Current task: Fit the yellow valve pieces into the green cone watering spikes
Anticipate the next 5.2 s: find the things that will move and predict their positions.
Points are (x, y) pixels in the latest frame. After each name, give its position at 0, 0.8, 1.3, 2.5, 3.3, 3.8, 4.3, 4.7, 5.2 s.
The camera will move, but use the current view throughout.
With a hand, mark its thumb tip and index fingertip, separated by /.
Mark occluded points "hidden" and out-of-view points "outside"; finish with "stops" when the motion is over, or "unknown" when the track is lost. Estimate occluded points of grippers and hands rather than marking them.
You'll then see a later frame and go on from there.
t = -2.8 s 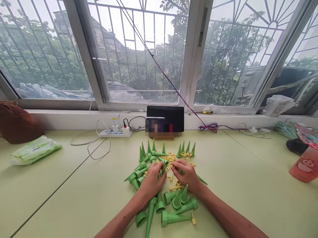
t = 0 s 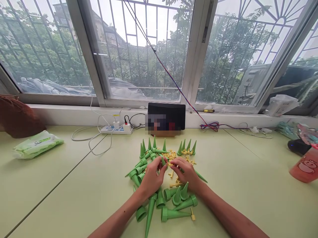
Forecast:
right hand: (173, 167)/(169, 165) (172, 166)/(170, 164) (172, 166)/(170, 167) (171, 168)/(170, 167) (171, 169)/(170, 164) (172, 166)/(172, 172) (171, 168)/(170, 167) (172, 167)/(170, 169) (171, 167)/(170, 170)

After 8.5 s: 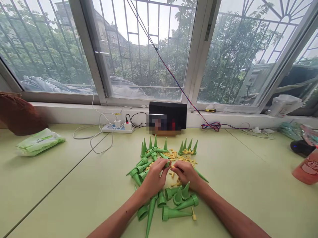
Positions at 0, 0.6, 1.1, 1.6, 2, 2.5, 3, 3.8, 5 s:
green cone watering spike: (167, 164) (167, 164) (166, 162) (166, 161) (170, 166) (174, 161) (198, 149) stops
left hand: (169, 166)/(171, 168) (169, 166)/(171, 167) (167, 165)/(170, 162) (166, 164)/(169, 160) (170, 168)/(174, 161) (168, 165)/(171, 160) (168, 164)/(171, 161) (169, 165)/(171, 163) (169, 166)/(172, 165)
right hand: (172, 168)/(178, 174) (172, 167)/(180, 174) (173, 166)/(181, 174) (176, 163)/(171, 163) (172, 168)/(168, 164) (179, 160)/(177, 160) (201, 145)/(202, 149) (199, 145)/(200, 149) (198, 147)/(200, 151)

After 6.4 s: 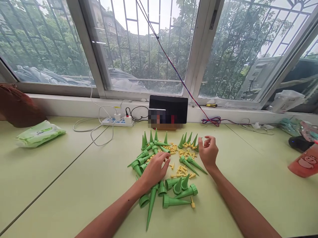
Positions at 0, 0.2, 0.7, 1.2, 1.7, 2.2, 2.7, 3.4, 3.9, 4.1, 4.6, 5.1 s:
green cone watering spike: (188, 165) (188, 165) (183, 160) (184, 158) (177, 156) (171, 154) (163, 156) (165, 156) (166, 157) (166, 156) (166, 157) (168, 159)
left hand: (169, 159)/(172, 159) (168, 158)/(171, 159) (168, 158)/(171, 159) (170, 158)/(171, 159) (174, 162)/(173, 152) (169, 158)/(171, 150) (164, 149)/(162, 142) (166, 151)/(164, 144) (167, 152)/(165, 146) (167, 152)/(165, 146) (167, 152)/(166, 146) (168, 155)/(169, 148)
right hand: (201, 138)/(204, 138) (184, 147)/(186, 151) (176, 160)/(181, 159) (181, 150)/(180, 149) (180, 156)/(175, 150) (180, 153)/(176, 147) (174, 160)/(174, 159) (181, 156)/(180, 152) (181, 155)/(179, 154) (181, 155)/(177, 152) (181, 151)/(176, 150) (179, 154)/(175, 150)

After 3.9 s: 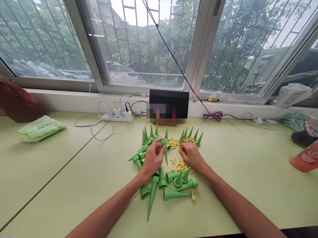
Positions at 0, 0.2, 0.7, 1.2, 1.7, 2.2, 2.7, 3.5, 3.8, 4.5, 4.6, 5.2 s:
green cone watering spike: (165, 151) (166, 151) (166, 151) (168, 153) (169, 154) (169, 154) (169, 155) stops
small yellow valve piece: (179, 147) (179, 146) (178, 143) (175, 146) (173, 149) (173, 149) (174, 151) stops
left hand: (167, 146)/(165, 140) (167, 146)/(165, 140) (167, 147)/(166, 141) (168, 149)/(169, 143) (169, 151)/(169, 145) (169, 152)/(169, 147) (170, 153)/(171, 150) (170, 154)/(172, 151) (171, 155)/(173, 151) (170, 154)/(172, 148) (170, 153)/(171, 149) (171, 155)/(173, 152)
right hand: (181, 150)/(179, 149) (181, 150)/(178, 146) (181, 145)/(177, 145) (180, 148)/(175, 144) (176, 152)/(174, 151) (175, 152)/(174, 151) (175, 151)/(175, 153) (176, 151)/(177, 156) (176, 150)/(179, 158) (177, 150)/(179, 158) (175, 151)/(177, 157) (177, 150)/(181, 160)

